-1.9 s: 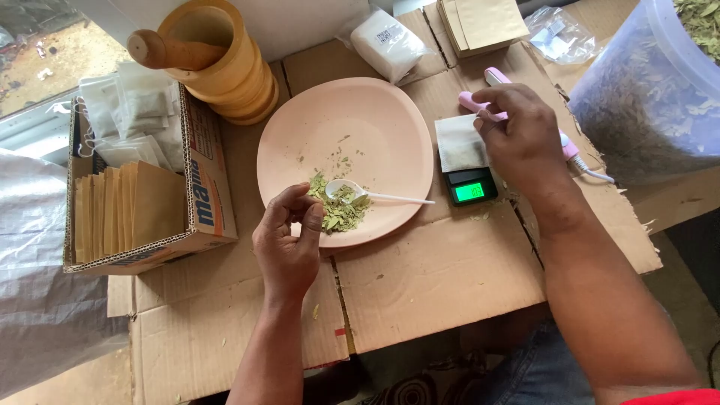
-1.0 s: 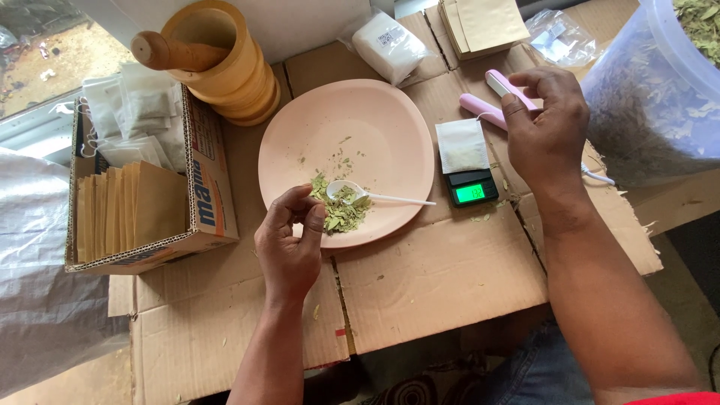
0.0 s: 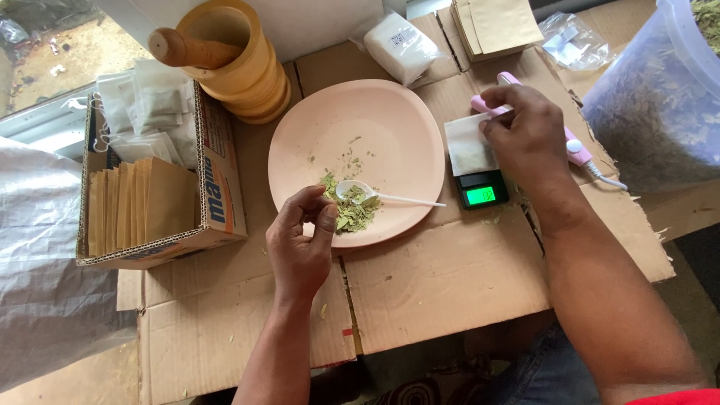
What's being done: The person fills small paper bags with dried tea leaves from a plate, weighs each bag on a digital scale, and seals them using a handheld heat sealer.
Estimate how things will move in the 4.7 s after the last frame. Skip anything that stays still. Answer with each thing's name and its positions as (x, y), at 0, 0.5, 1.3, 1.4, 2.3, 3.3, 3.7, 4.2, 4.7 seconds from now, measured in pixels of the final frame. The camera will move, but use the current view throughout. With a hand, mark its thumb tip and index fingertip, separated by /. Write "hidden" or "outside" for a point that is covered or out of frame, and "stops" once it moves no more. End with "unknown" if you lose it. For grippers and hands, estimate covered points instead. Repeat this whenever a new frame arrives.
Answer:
white filled tea bag: (470, 144) (378, 218) (351, 210) (341, 209) (345, 214) (350, 222) (349, 221) (350, 221) (353, 216)
pink handheld heat sealer: (534, 123) (534, 123) (534, 123) (534, 123) (402, 199) (384, 212) (383, 211) (383, 210) (387, 202)
left hand: (332, 207)/(323, 187) (376, 237)/(350, 189) (337, 209)/(340, 206) (325, 208)/(330, 200) (329, 207)/(334, 197) (339, 212)/(342, 197) (339, 212)/(342, 199) (339, 212)/(343, 201) (344, 212)/(347, 205)
right hand: (486, 122)/(484, 97) (390, 189)/(384, 168) (448, 148)/(448, 112) (493, 128)/(509, 89) (417, 223)/(406, 163) (396, 227)/(387, 189) (395, 225)/(386, 189) (396, 220)/(387, 191) (399, 213)/(394, 184)

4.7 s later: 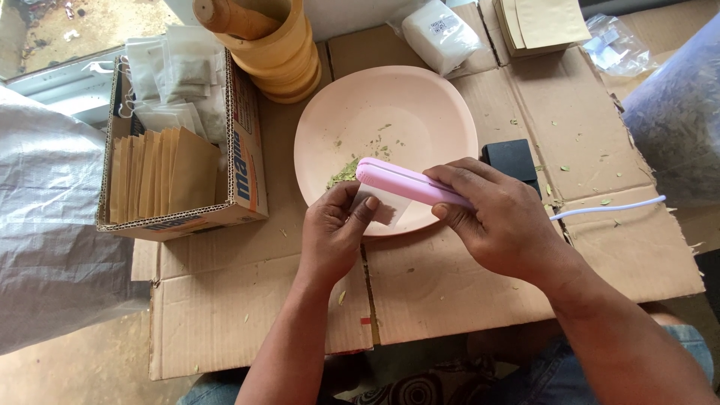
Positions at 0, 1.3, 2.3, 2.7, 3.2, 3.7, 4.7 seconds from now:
white filled tea bag: (382, 204) (383, 205) (383, 207) (378, 210) (377, 212) (377, 211) (362, 195)
pink handheld heat sealer: (431, 190) (429, 191) (429, 194) (428, 196) (429, 197) (429, 196) (571, 104)
left hand: (374, 199)/(376, 193) (374, 199)/(375, 196) (373, 200)/(377, 191) (374, 200)/(375, 193) (374, 199)/(377, 191) (373, 200)/(376, 193) (350, 193)/(356, 188)
right hand: (434, 204)/(430, 174) (432, 207)/(426, 176) (430, 210)/(425, 178) (431, 214)/(425, 178) (430, 215)/(424, 181) (431, 215)/(424, 180) (566, 126)/(585, 92)

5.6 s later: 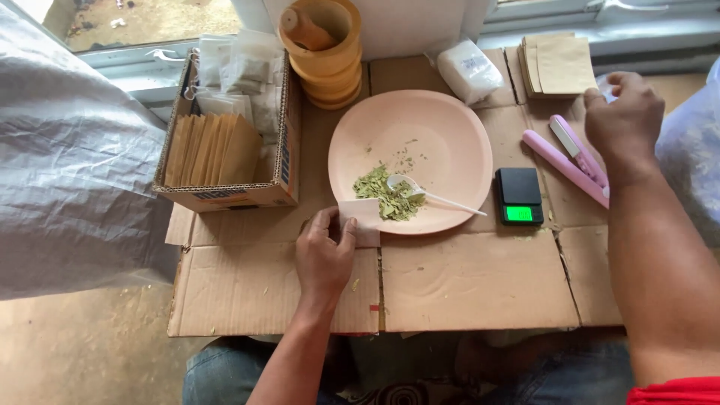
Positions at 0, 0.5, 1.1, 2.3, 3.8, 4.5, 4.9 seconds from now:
white filled tea bag: (360, 222) (361, 223) (363, 224) (368, 241) stops
brown paper envelope: (565, 65) (565, 65) (586, 25) (418, 185) (414, 182) (412, 177) (414, 174)
left hand: (352, 220)/(343, 213) (348, 223)/(340, 208) (343, 221)/(334, 206) (415, 179)/(413, 153) (410, 173)/(408, 137) (409, 201)/(394, 130) (407, 220)/(401, 126)
right hand: (592, 87)/(608, 81) (579, 87)/(602, 79) (628, 42)/(622, 42) (445, 180)/(445, 143) (436, 175)/(434, 176) (437, 179)/(426, 179) (420, 174)/(410, 170)

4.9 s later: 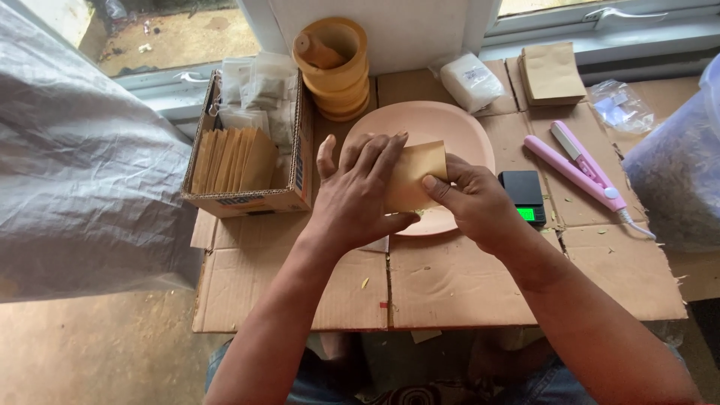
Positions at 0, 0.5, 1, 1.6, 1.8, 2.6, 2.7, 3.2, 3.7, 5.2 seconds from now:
white filled tea bag: (377, 243) (377, 243) (377, 243) (357, 230) (358, 215) (413, 193) (413, 192) (413, 191) (416, 196) (406, 197)
brown paper envelope: (413, 177) (387, 181) (338, 225) (334, 232) (334, 230) (374, 212) (374, 212) (375, 211) stops
left hand: (411, 220)/(402, 134) (389, 214)/(380, 147) (358, 252)/(332, 197) (357, 253)/(327, 201) (356, 252)/(327, 201) (381, 243)/(364, 183) (381, 245)/(365, 182) stops
right hand: (421, 177)/(412, 174) (428, 176)/(411, 174) (383, 213)/(379, 192) (365, 223)/(356, 203) (365, 213)/(363, 199) (418, 178)/(421, 177) (418, 180)/(419, 177) (415, 178)/(419, 174) (403, 201)/(417, 186) (399, 209)/(411, 188)

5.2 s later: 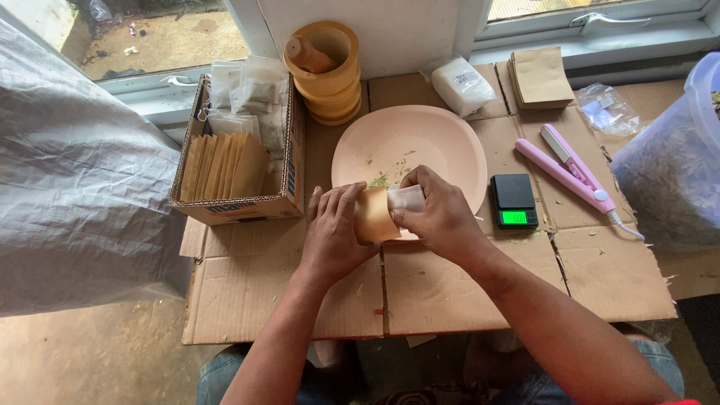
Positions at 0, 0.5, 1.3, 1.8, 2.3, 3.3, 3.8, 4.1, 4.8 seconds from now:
white filled tea bag: (404, 204) (402, 207) (411, 233) (412, 209) (384, 240) (373, 232) hidden hidden hidden
brown paper envelope: (375, 216) (373, 216) (376, 224) (366, 189) (354, 203) (356, 199) (375, 191) stops
left hand: (376, 248)/(363, 184) (374, 251)/(362, 186) (378, 264)/(383, 195) (351, 202)/(315, 156) (334, 188)/(333, 165) (326, 185)/(336, 163) (342, 177)/(364, 166) (342, 174)/(371, 161) (340, 177)/(361, 167)
right hand: (394, 213)/(405, 192) (397, 214)/(408, 176) (411, 236)/(391, 230) (401, 209)/(404, 204) (392, 239)/(386, 220) (398, 234)/(388, 223) (413, 221)/(395, 215) (416, 220)/(405, 219) (407, 206)/(398, 194)

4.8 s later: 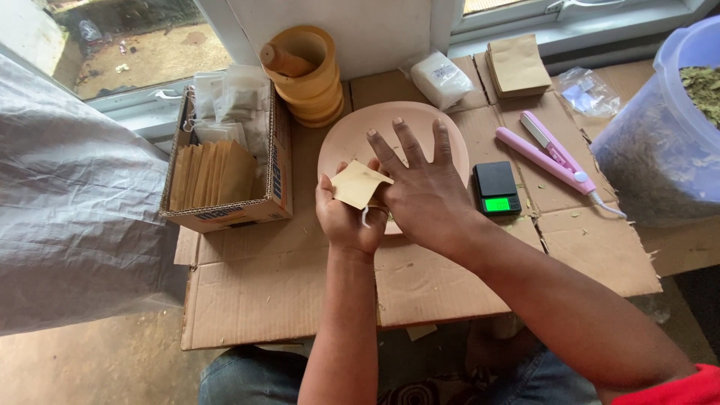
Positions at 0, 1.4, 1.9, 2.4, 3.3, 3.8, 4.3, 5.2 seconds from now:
brown paper envelope: (359, 185) (354, 178) (347, 176) (357, 180) (348, 178) (348, 181) stops
left hand: (323, 176)/(343, 165) (316, 171)/(331, 163) (308, 169)/(333, 158) (319, 171)/(341, 158) (310, 170)/(332, 159) (313, 173)/(333, 160) stops
right hand: (386, 200)/(377, 189) (370, 200)/(367, 181) (393, 200)/(361, 190) (390, 222)/(376, 212) (381, 199)/(369, 192) (370, 194)/(372, 190) (382, 182)/(373, 184) (392, 207)/(363, 192)

